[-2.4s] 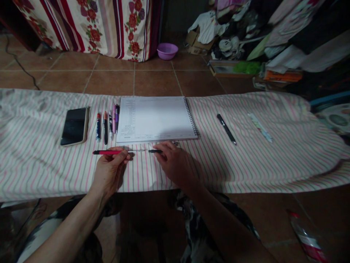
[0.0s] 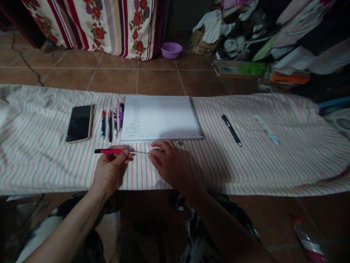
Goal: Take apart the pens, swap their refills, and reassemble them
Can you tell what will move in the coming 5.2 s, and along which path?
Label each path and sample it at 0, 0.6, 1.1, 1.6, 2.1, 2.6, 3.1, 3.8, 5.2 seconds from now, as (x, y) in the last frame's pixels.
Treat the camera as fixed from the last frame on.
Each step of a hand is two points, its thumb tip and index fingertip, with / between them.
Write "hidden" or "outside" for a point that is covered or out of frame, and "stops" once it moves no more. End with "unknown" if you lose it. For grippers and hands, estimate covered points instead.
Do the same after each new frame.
red pen barrel: (112, 151) (102, 150) (111, 154) (107, 153) (105, 152) (103, 152) (98, 153) (97, 153) hidden
thin white pen refill: (142, 153) (140, 153) (140, 154) (138, 153) (135, 152) (124, 153) (118, 154) (120, 153) hidden
left hand: (131, 150)/(126, 148) (123, 148)/(118, 149) (126, 155)/(121, 153) (127, 152)/(121, 152) (125, 154)/(120, 152) (122, 154)/(118, 151) (118, 154)/(112, 153) (114, 153)/(111, 152) unknown
right hand: (151, 156)/(150, 157) (151, 157)/(150, 158) (149, 158)/(148, 157) (149, 158)/(147, 156) (142, 156)/(140, 155) (127, 156)/(126, 157) stops

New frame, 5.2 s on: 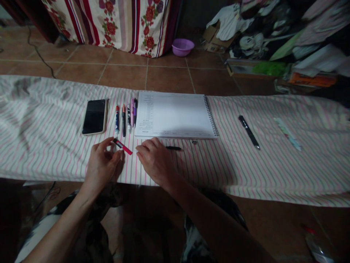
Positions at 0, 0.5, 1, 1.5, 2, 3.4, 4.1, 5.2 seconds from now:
red pen barrel: hidden (123, 151) (116, 149) (122, 149) (125, 148) (133, 149) (125, 146) (127, 146)
right hand: (139, 154)/(137, 153) (139, 153)/(138, 153) (139, 153)/(138, 154) (139, 153)/(138, 155) (140, 151)/(138, 151) (141, 150)/(137, 146) (151, 152)/(151, 150) (159, 153)/(160, 152)

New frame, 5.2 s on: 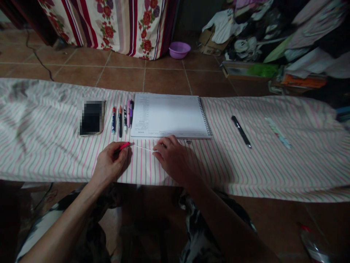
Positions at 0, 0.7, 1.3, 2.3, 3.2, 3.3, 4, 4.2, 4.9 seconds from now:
red pen barrel: (124, 146) (127, 147) (129, 147) (132, 149) (138, 150) (139, 150) (142, 149) stops
thin white pen refill: (147, 149) (151, 142) (150, 146) (149, 148) (149, 149) stops
left hand: (127, 149)/(128, 145) (128, 150)/(130, 145) (130, 149)/(135, 145) (133, 151)/(137, 147) (137, 152)/(142, 147) (138, 152)/(142, 148) (140, 152)/(144, 147) (140, 152)/(144, 146) (143, 154)/(147, 148)
right hand: (155, 153)/(156, 152) (161, 146)/(158, 145) (161, 147)/(158, 147) (160, 149)/(157, 149) (155, 150)/(153, 149) (155, 150)/(152, 146) (153, 151)/(150, 144) (153, 151)/(150, 146) (153, 152)/(151, 148)

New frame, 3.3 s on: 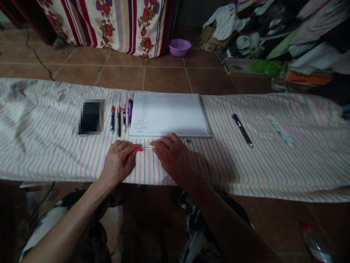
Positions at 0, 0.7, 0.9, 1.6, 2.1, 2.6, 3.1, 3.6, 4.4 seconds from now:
thin white pen refill: (148, 148) (150, 149) (149, 149) (149, 150) (152, 147) (153, 142) (156, 145) (164, 144) (160, 148)
left hand: (136, 151)/(141, 147) (139, 152)/(143, 146) (139, 152)/(143, 146) (142, 154)/(146, 148) (141, 152)/(144, 148) (139, 149)/(143, 145) (145, 150)/(147, 145) (139, 147)/(140, 143) (141, 148)/(143, 144)
right hand: (154, 149)/(151, 146) (151, 150)/(149, 144) (151, 150)/(149, 145) (151, 151)/(150, 148) (152, 149)/(156, 132) (150, 147)/(153, 140) (158, 147)/(156, 145) (171, 145)/(169, 144) (164, 151)/(161, 148)

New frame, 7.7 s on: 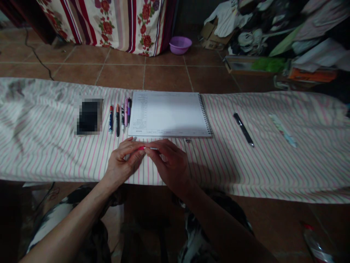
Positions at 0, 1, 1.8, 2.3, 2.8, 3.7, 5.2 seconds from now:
red pen barrel: (141, 148) (137, 149) (130, 153) stops
thin white pen refill: (151, 148) (154, 144) (157, 143) (157, 146) (156, 147) (153, 147) (152, 149)
left hand: (145, 151)/(147, 147) (140, 152)/(143, 149) (132, 155)/(134, 150) (134, 155)/(135, 152) (134, 156)/(134, 152) stops
right hand: (149, 150)/(144, 148) (150, 145)/(149, 146) (161, 138)/(160, 144) (159, 142)/(159, 146) (157, 143)/(157, 147) (157, 143)/(155, 148) (155, 145)/(153, 148)

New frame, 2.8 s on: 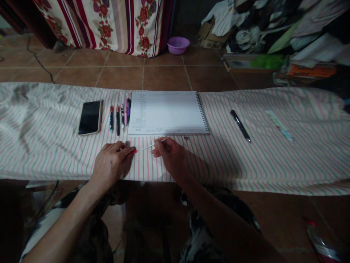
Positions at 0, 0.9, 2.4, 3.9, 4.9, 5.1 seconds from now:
red pen barrel: (132, 152) (132, 152) (132, 152) (135, 150) (138, 147) (137, 147)
left hand: (134, 153)/(134, 150) (132, 153)/(135, 150) (132, 153)/(134, 150) (142, 151)/(142, 149) stops
right hand: (156, 140)/(155, 144) (156, 141)/(154, 145) (154, 142)/(152, 146) (148, 145)/(147, 147) (147, 146)/(149, 140) (148, 144)/(150, 139)

